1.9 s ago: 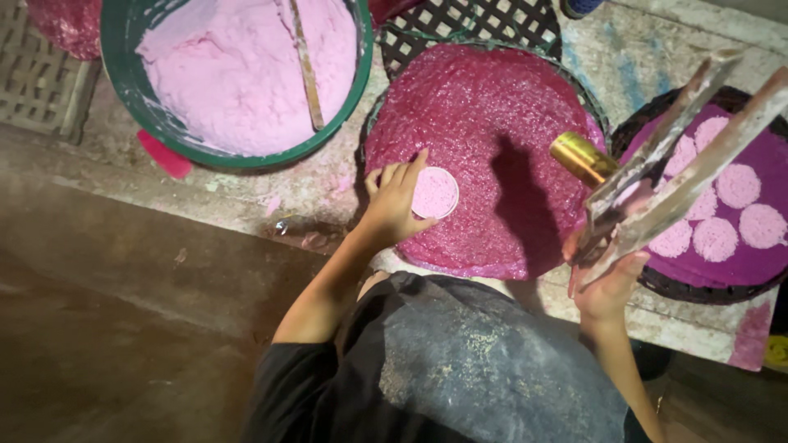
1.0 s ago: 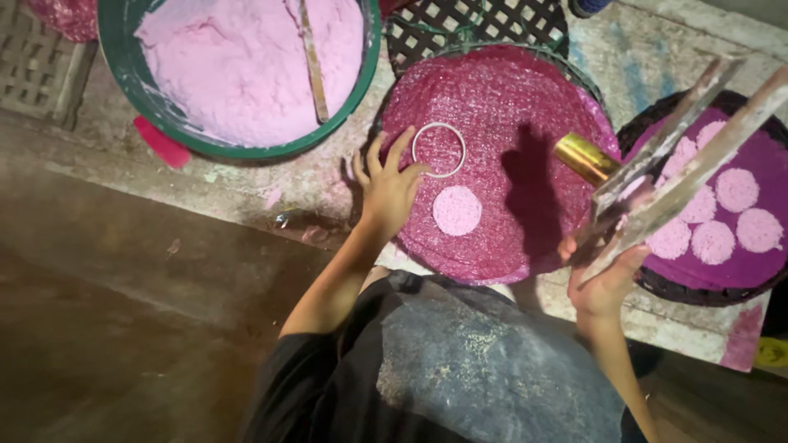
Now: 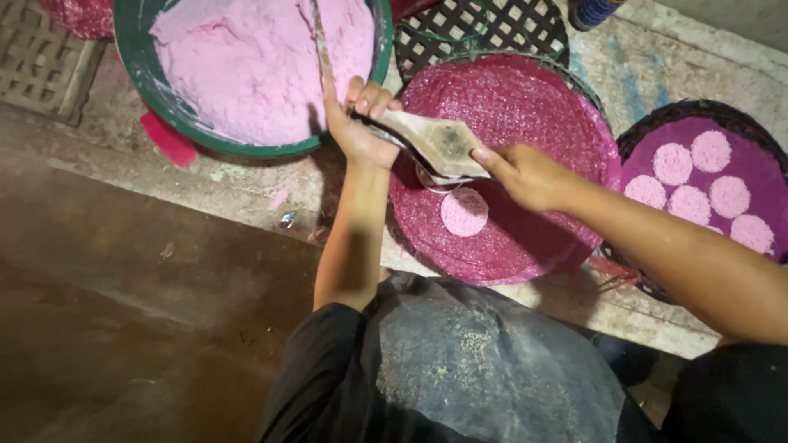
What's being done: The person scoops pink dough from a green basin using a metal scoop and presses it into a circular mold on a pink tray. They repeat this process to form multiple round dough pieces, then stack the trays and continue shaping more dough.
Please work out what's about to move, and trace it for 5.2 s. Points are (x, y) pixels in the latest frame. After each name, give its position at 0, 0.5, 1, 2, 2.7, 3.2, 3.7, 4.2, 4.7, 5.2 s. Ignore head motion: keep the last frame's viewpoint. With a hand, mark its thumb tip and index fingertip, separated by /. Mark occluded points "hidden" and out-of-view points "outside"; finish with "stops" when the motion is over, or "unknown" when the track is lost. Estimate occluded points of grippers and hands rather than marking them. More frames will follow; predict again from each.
metal dough press with brass barrel: (441, 145) (454, 128) (504, 117) (423, 266) (188, 36) (186, 4) (189, 7) (244, 43) (204, 18) outside
long flat dough spatula: (323, 52) (323, 52) (323, 52) (323, 52) (348, 35) outside (258, 39) (267, 17) outside (259, 42)
left hand: (325, 79)/(352, 104) (350, 63)/(370, 84) (396, 61)/(421, 72) (363, 256)/(375, 243) (228, 83)/(229, 80) (217, 48)/(210, 41) (217, 44)/(218, 46) (249, 49)/(242, 23) (217, 32)/outside (220, 20)/outside
right hand: (479, 153)/(488, 172) (489, 140)/(501, 156) (552, 129)/(564, 150) (515, 298)/(517, 275) (362, 73)/(378, 63) (376, 15)/outside (305, 55)/(290, 33) (326, 33)/(325, 22) (301, 59)/(291, 24) (293, 79)/(285, 36)

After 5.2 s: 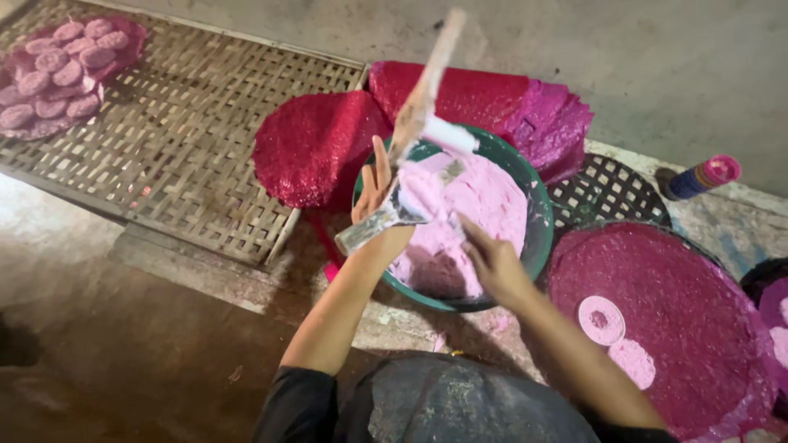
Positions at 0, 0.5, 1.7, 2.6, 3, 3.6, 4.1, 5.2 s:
metal dough press with brass barrel: (401, 178) (423, 218) (380, 172) (508, 261) (569, 367) (748, 357) (648, 313) outside
round tray with pink mesh liner: (659, 327) (659, 327) (659, 327) (659, 327) (659, 327) (659, 327) (659, 327) (637, 330)
long flat dough spatula: (448, 219) (443, 233) (425, 235) (443, 198) stops
left hand: (408, 199)/(402, 156) (432, 249)/(426, 188) (401, 196)/(383, 158) (460, 299)/(479, 292) (548, 342)/(552, 346) (692, 344)/(765, 254) (589, 228)/(609, 228) (519, 300)/(513, 269)
right hand: (464, 244)/(461, 212) (468, 248)/(460, 242) (447, 258)/(440, 230) (599, 228)/(583, 153) (643, 435)/(697, 420) outside/(720, 392) (696, 356)/(664, 388) outside

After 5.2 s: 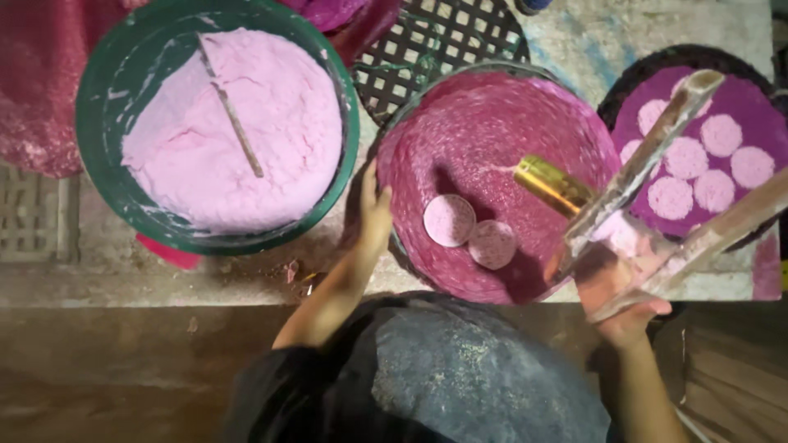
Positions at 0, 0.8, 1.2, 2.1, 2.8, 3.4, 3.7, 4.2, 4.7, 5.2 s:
metal dough press with brass barrel: (628, 234) (635, 247) (521, 209) (463, 174) (462, 168) (435, 159) (522, 159) (621, 213) stops
white ring mold: (449, 220) (427, 190) (425, 196) stops
left hand: (390, 185)/(378, 155) (438, 225)/(409, 147) (399, 134)/(446, 107) (369, 113)/(382, 116) (375, 100)/(387, 103) (352, 78)/(381, 80) (411, 168)/(419, 143) (407, 198)/(416, 167) (429, 208)/(451, 187) (424, 214)/(440, 200)
right hand: (673, 314)/(609, 217) (664, 329)/(599, 237) (588, 256)/(515, 243) (506, 191)/(519, 224) (501, 185)/(504, 216) (477, 186)/(473, 181) (557, 236)/(520, 198) (621, 279)/(580, 232) (619, 278)/(576, 237) (616, 278)/(571, 244)

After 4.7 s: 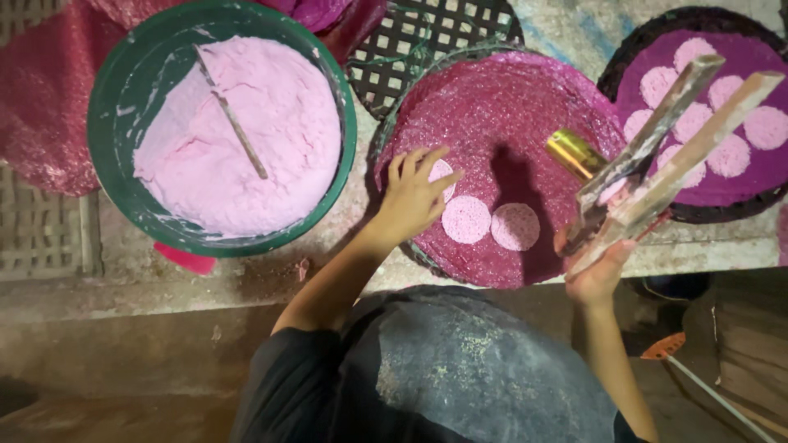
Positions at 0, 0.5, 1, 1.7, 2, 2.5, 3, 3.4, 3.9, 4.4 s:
metal dough press with brass barrel: (632, 187) (633, 189) (623, 187) (628, 186) (624, 187) (564, 169) (462, 146) (470, 153) (448, 147) (505, 147)
white ring mold: (432, 181) (431, 182) (432, 181) (453, 142) (453, 142) (446, 166) stops
left hand: (438, 197)/(458, 174) (434, 204)/(449, 188) (433, 206)/(438, 159) (399, 119)/(397, 97) (406, 183)/(386, 152) (448, 175)/(444, 141) (349, 77)/(385, 95) (368, 92)/(394, 113) (347, 84)/(377, 106) (501, 186)/(510, 168)
right hand: (638, 251)/(590, 213) (635, 251)/(586, 221) (626, 252)/(579, 219) (631, 252)/(591, 212) (633, 250)/(587, 224) (585, 221)/(545, 215) (512, 151)/(522, 190) (510, 158)/(535, 188) (492, 159)/(500, 174) (578, 211)/(599, 168)

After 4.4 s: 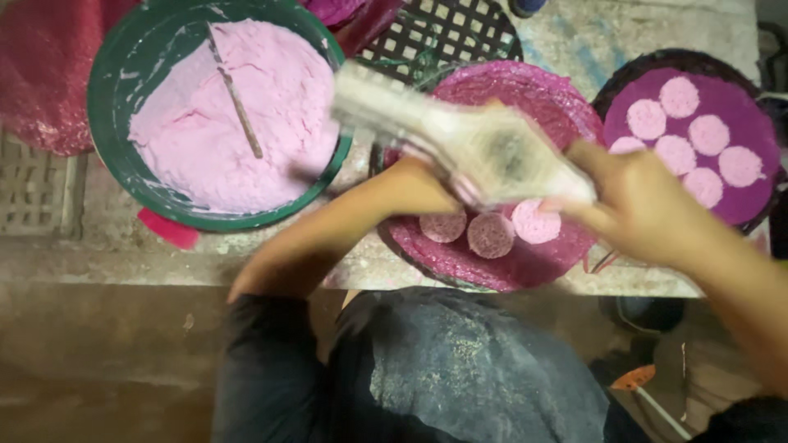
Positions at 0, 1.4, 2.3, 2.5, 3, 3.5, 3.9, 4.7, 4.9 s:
metal dough press with brass barrel: (486, 150) (118, 90) (142, 105) (98, 104) (193, 142) (166, 134) (167, 105) (187, 163) (194, 158)
long flat dough spatula: (236, 94) (232, 69) (234, 105) (240, 133) (232, 140) (190, 126) (255, 143) (215, 178) (210, 166)
left hand: (479, 185)/(490, 171) (165, 118)/(167, 125) (183, 134)/(180, 130) (139, 130)/(132, 120) (208, 166)/(199, 115) (194, 148)/(146, 104) (209, 132)/(170, 88) (218, 184)/(204, 142) (219, 173)/(192, 135)
right hand: (548, 216)/(572, 180) (236, 114)/(239, 108) (244, 122)/(237, 111) (258, 135)/(240, 124) (258, 141)/(252, 138) (250, 167)/(231, 136) (273, 165)/(258, 133) (255, 186)/(240, 167) (260, 178)/(245, 161)

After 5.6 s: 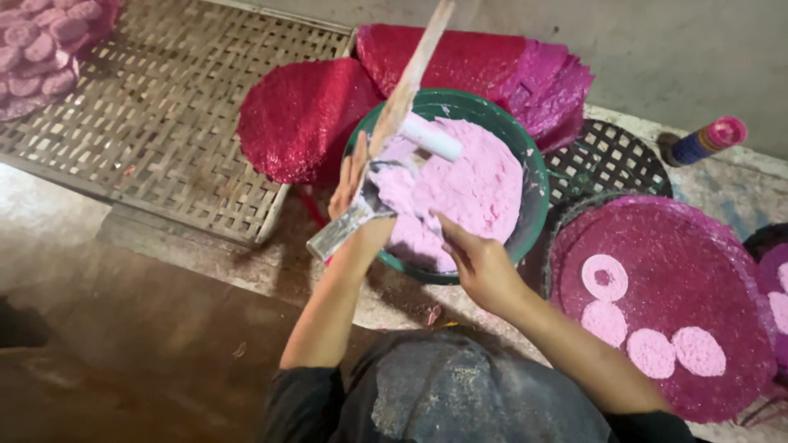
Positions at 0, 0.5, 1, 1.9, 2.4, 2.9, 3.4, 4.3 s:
metal dough press with brass barrel: (384, 166) (375, 161) (552, 250) (749, 346) (721, 305) (662, 273) (717, 279) outside
long flat dough spatula: (431, 224) (431, 220) (469, 203) stops
left hand: (404, 186)/(376, 142) (392, 176)/(362, 137) (489, 284)/(508, 272) (703, 374)/(726, 352) (676, 218)/(717, 209) (611, 179)/(626, 182) (638, 159)/(675, 173) (563, 326)/(558, 274)
right hand: (448, 246)/(437, 211) (454, 244)/(449, 219) (640, 226)/(617, 154) outside/(748, 367) outside/(715, 356) (722, 321)/(673, 343) (777, 337)/(707, 308) outside

